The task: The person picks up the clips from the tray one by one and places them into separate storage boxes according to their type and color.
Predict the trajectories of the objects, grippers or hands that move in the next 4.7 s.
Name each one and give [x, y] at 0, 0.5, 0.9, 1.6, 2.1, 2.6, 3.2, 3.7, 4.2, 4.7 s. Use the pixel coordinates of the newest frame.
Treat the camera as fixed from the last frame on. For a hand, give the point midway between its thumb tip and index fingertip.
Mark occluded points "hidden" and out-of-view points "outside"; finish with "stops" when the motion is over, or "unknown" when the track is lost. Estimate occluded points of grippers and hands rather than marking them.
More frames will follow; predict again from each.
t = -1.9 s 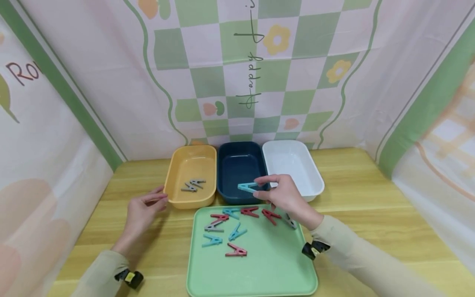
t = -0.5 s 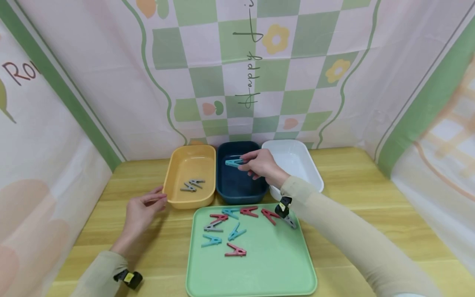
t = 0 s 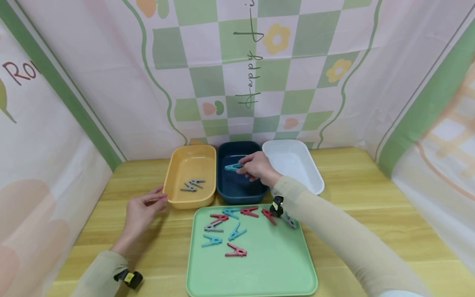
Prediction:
light blue clothespin: [233, 167] [235, 179] stops
right hand: [247, 167] [248, 171] [246, 167] [246, 178] [252, 193] [262, 205] [264, 216] [258, 222] [253, 225] [251, 227]

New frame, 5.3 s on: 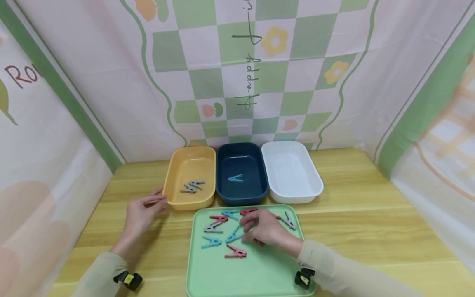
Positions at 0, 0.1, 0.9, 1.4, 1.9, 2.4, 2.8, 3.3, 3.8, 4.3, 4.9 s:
light blue clothespin: [234, 236] [234, 237] [233, 236] [233, 235] [233, 228] [232, 218] [232, 208] [234, 195] [233, 184] [233, 174] [233, 168]
right hand: [250, 233] [250, 233] [247, 233] [246, 231] [247, 224] [248, 215] [249, 205] [250, 193] [250, 181] [249, 171] [247, 166]

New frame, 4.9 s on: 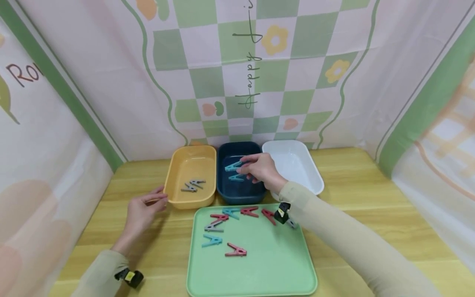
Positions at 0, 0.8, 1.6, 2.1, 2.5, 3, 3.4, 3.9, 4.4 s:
light blue clothespin: [234, 167] [234, 167] [237, 183] stops
right hand: [248, 165] [247, 166] [248, 170] [247, 172] [245, 180] [255, 190] [263, 199] [271, 206] [280, 208]

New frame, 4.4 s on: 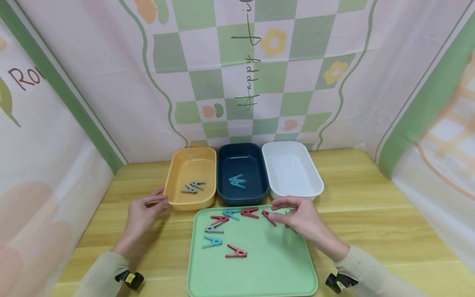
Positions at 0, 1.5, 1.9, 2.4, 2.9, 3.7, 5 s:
red clothespin: [269, 217] [269, 217] [269, 217] [269, 216] [264, 219] [264, 219] [266, 200]
right hand: [280, 209] [286, 217] [284, 221] [281, 222] [278, 223] [279, 222] [280, 202]

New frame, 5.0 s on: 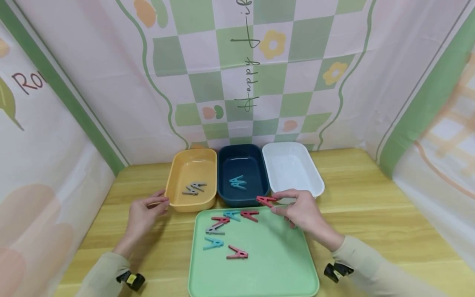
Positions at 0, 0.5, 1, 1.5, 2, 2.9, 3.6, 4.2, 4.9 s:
red clothespin: [266, 201] [270, 189] [277, 178] [279, 167] [280, 163] [280, 166] [283, 179] stops
right hand: [281, 203] [286, 191] [293, 180] [295, 169] [295, 165] [295, 166] [295, 167] [288, 170] [286, 193]

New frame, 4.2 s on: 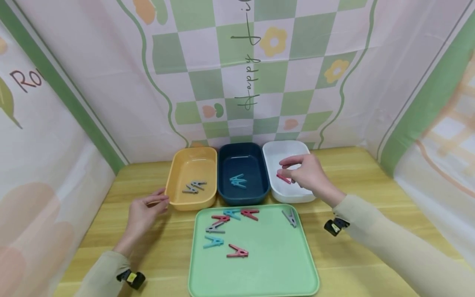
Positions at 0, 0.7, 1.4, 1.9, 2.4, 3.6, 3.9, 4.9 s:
right hand: [289, 169] [287, 192] [292, 210] [291, 218] [281, 217] [267, 216] stops

